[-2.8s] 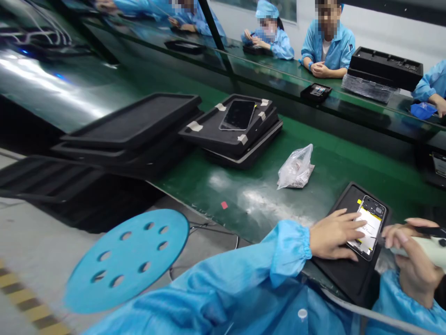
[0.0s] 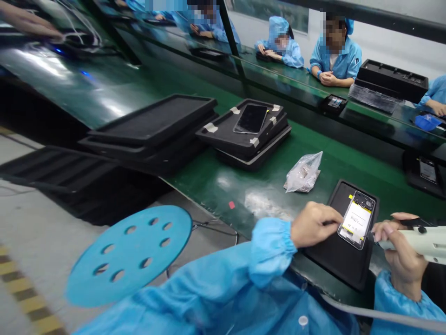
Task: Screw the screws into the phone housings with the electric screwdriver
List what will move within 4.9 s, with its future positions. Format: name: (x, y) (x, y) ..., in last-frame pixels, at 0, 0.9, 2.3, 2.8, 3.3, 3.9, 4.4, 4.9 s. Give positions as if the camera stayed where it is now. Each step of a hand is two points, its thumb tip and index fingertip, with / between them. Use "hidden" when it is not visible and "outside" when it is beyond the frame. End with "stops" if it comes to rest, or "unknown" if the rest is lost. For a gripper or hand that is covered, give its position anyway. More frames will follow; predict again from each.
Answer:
white electric screwdriver: (418, 243) (409, 243) (405, 229) (406, 231) (417, 240) (399, 201) (393, 200) (386, 194)
left hand: (338, 222)/(343, 226) (350, 240)/(359, 236) (305, 179)/(305, 176) (310, 176)/(308, 175) (310, 184)/(312, 185) (348, 216)/(353, 205) (348, 216)/(353, 204) (351, 214)/(352, 198)
right hand: (387, 225)/(396, 219) (375, 227)/(382, 223) (367, 221)/(374, 217) (368, 221)/(372, 223) (390, 222)/(399, 214) (367, 192)/(375, 187) (360, 192)/(369, 186) (357, 187)/(366, 182)

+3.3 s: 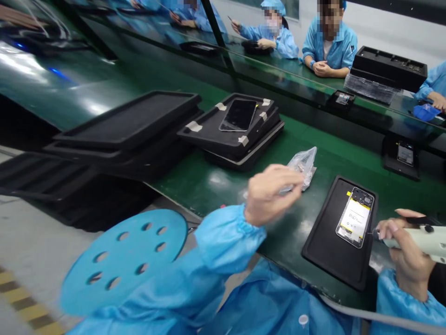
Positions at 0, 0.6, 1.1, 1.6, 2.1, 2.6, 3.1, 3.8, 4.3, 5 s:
white electric screwdriver: (420, 241) (401, 200) (395, 198) (388, 193) (392, 171) (386, 160) (385, 160) (396, 165) (396, 195) (388, 195)
left hand: (305, 184)/(308, 185) (347, 215)/(352, 202) (347, 214)/(352, 202) (350, 213)/(351, 196) (305, 166)/(307, 166) (308, 178)/(305, 178) (306, 174)/(301, 176) (297, 168)/(299, 168) (345, 207)/(349, 204) (343, 214)/(351, 206)
right hand: (391, 222)/(401, 213) (367, 190)/(376, 184) (359, 191)/(369, 183) (356, 186)/(365, 179) (367, 165)/(379, 158) (359, 161)/(367, 158) (358, 163)/(366, 159) (367, 161)/(377, 158) (369, 183)/(379, 176) (353, 190)/(362, 183)

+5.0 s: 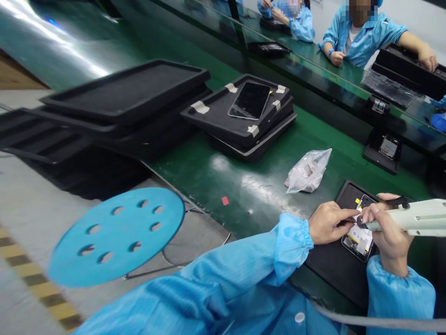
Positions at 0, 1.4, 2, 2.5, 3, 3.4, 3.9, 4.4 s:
white electric screwdriver: (413, 218) (411, 185) (409, 184) (409, 185) (408, 184) (397, 176) (404, 182) outside
left hand: (351, 223)/(361, 216) (311, 176)/(314, 175) (313, 177)/(315, 177) (313, 177)/(316, 177) (313, 178)/(316, 176) (313, 178)/(317, 175) (313, 177)/(315, 179) (311, 177)/(313, 178)
right hand: (372, 204)/(382, 198) (376, 179)/(385, 176) (376, 178)/(384, 176) (376, 179)/(385, 176) (376, 179)/(384, 176) (368, 177)/(374, 174) (373, 178)/(380, 177) outside

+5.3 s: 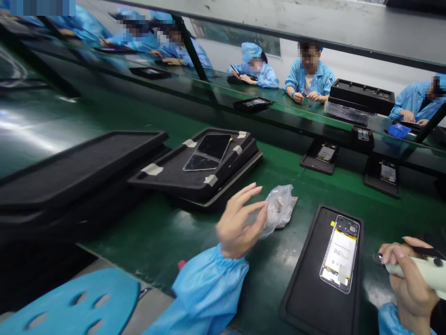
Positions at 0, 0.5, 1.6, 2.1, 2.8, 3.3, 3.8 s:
white electric screwdriver: (418, 272) (409, 256) (402, 203) (385, 199) (402, 209) stops
left hand: (263, 208)/(267, 207) (344, 255)/(348, 242) (330, 191)/(331, 176) unknown
right hand: (397, 250)/(407, 241) (372, 238)/(380, 231) (367, 200)/(376, 198) (359, 198)/(366, 195) (367, 197)/(376, 193) (365, 198)/(373, 193) (364, 198)/(373, 191)

